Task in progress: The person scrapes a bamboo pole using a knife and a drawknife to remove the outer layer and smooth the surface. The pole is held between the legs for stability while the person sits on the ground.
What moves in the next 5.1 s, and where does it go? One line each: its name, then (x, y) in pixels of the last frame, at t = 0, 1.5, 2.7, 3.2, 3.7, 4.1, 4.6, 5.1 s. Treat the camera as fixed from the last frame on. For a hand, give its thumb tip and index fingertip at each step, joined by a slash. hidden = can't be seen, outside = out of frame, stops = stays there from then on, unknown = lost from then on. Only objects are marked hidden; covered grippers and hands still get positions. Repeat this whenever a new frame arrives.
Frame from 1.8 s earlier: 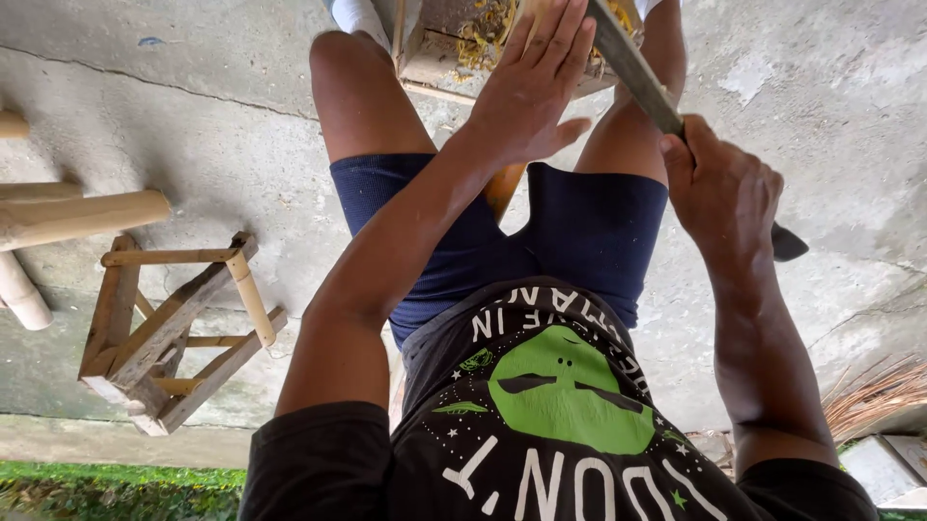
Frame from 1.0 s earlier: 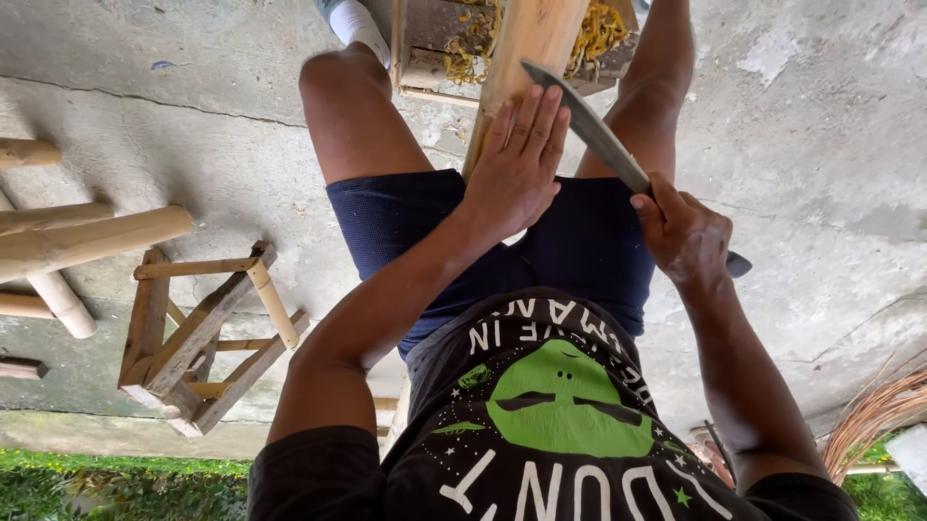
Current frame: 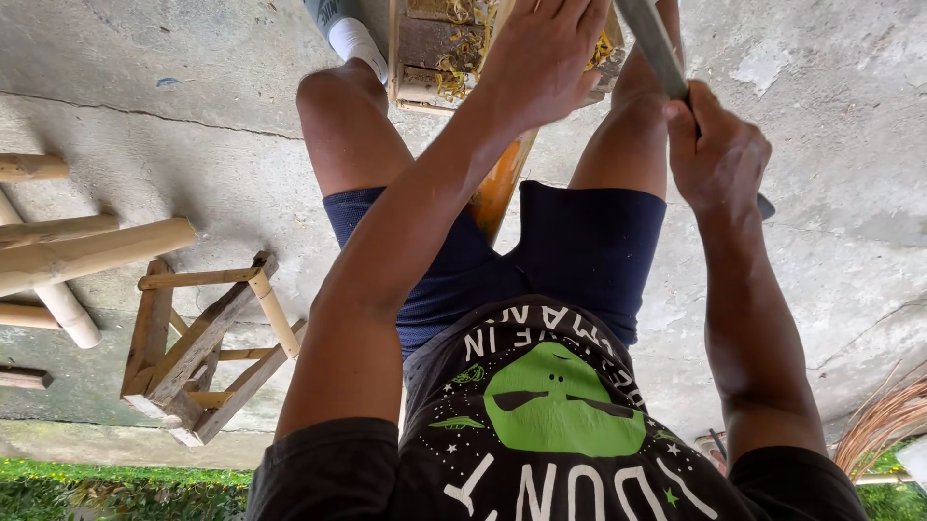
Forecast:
machete with black handle: (668, 72) (649, 107) (648, 68) (684, 14) (703, 6) (699, 39) (700, 83) (643, 134)
thick partly scraped yellow bamboo pole: (510, 152) outside outside outside outside outside outside (586, 6)
left hand: (595, 83)/outside (579, 101)/(573, 9) (585, 74)/outside (591, 9)/outside outside outside (592, 8)/outside (547, 142)/(556, 73)
right hand: (674, 110)/(679, 126) (656, 127)/(674, 120) (657, 98)/(676, 109) (680, 62)/(690, 65) (694, 56)/(692, 66) (688, 86)/(674, 107) (692, 117)/(683, 130) (645, 153)/(657, 171)

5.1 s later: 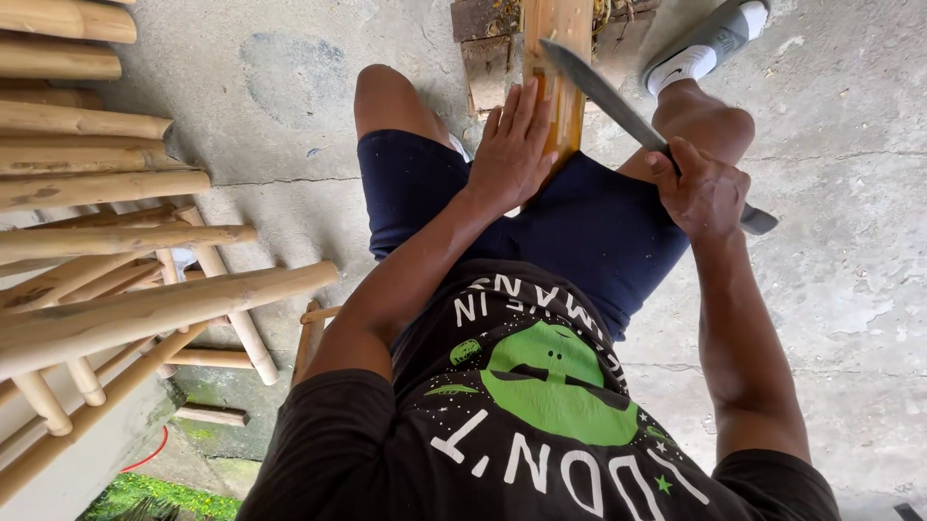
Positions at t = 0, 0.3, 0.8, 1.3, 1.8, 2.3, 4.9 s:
machete with black handle: (645, 133) (641, 142) (644, 152) (641, 138) (642, 141) (648, 138) (672, 102)
thick partly scraped yellow bamboo pole: (558, 36) (554, 35) (554, 49) (550, 54) (551, 49) (555, 54) (568, 130)
left hand: (552, 158)/(542, 97) (569, 155)/(566, 92) (577, 152)/(568, 93) (578, 146)/(564, 83) (582, 146)/(569, 83) (587, 142)/(569, 80) (589, 100)/(570, 76)
right hand: (647, 150)/(673, 166) (641, 157)/(669, 169) (651, 167)/(676, 184) (646, 159)/(677, 185) (648, 163)/(678, 188) (652, 160)/(679, 180) (685, 133)/(710, 161)

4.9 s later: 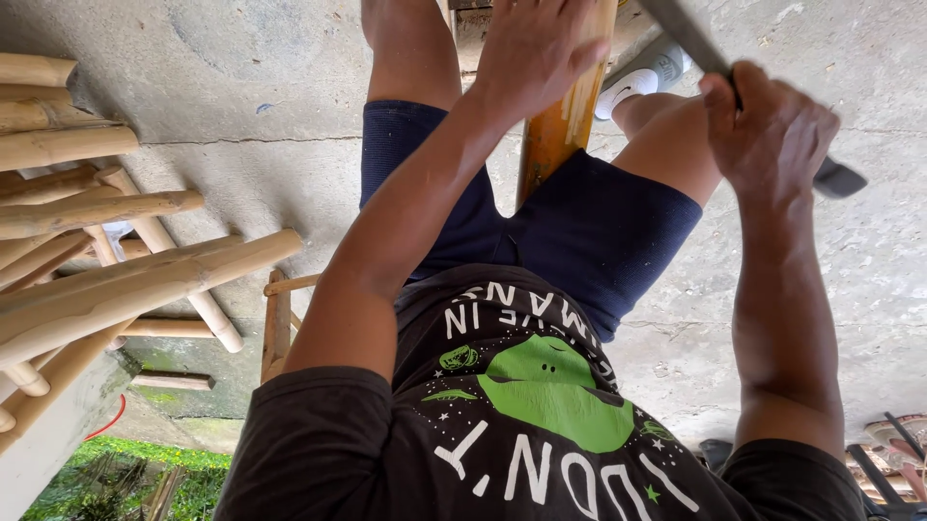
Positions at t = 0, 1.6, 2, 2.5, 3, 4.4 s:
machete with black handle: (704, 52) (706, 36) (685, 142) (702, 60) (751, 31) (734, 25)
thick partly scraped yellow bamboo pole: (577, 87) (587, 66) (586, 18) (584, 36) (582, 53) hidden
left hand: (605, 49)/(581, 15) (587, 38)/(573, 18) (597, 145)/(591, 63) unknown
right hand: (717, 94)/(740, 127) (713, 65)/(734, 100) (688, 164)/(715, 193) (709, 99)/(727, 119) (752, 33)/(749, 63) (718, 47)/(745, 78)

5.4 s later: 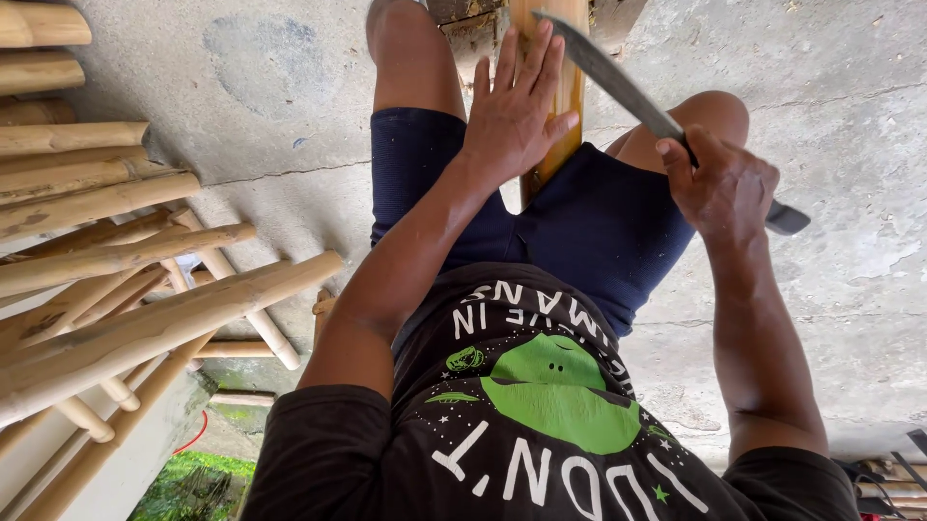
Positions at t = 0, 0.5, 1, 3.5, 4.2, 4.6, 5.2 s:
machete with black handle: (659, 123) (679, 25) (646, 72) (627, 1) (644, 77) (606, 39) (600, 25)
thick partly scraped yellow bamboo pole: (547, 17) (555, 47) (563, 76) hidden outside (536, 23) (516, 93)
right hand: (660, 143)/(691, 167) (690, 47)/(706, 75) (661, 95)/(679, 126) (635, 24)/(653, 59) (648, 105)/(666, 122) (620, 74)/(634, 81) (574, 18)/(603, 41)

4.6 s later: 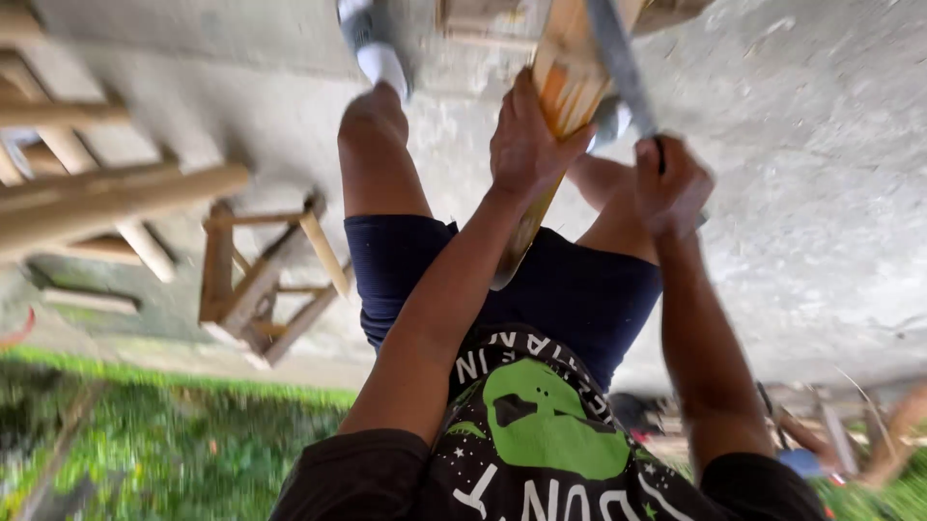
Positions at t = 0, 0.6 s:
thick partly scraped yellow bamboo pole: (574, 65) (542, 134)
left hand: (590, 132)/(518, 68) (568, 127)/(513, 86)
right hand: (643, 138)/(650, 144) (621, 80)/(640, 107)

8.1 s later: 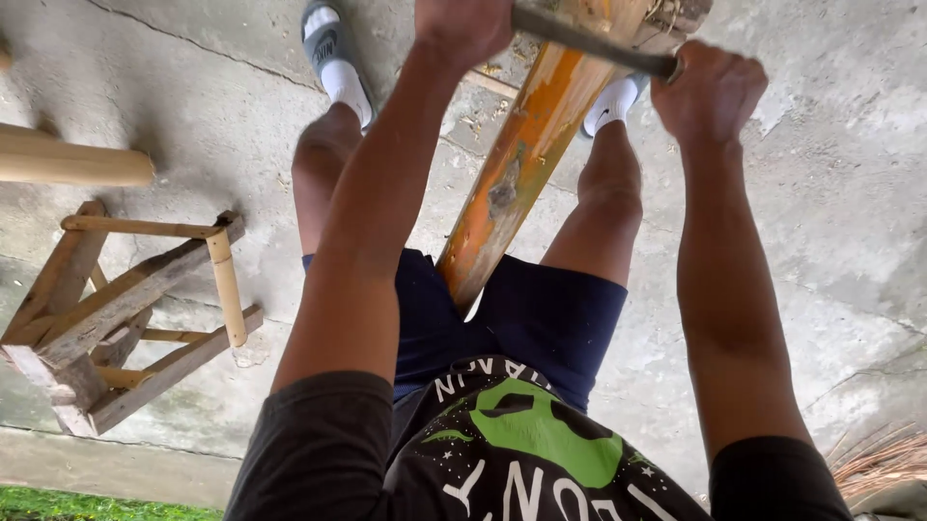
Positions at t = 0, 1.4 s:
machete with black handle: (594, 45) (586, 70)
left hand: (503, 13)/(496, 20) (492, 34)/(481, 55)

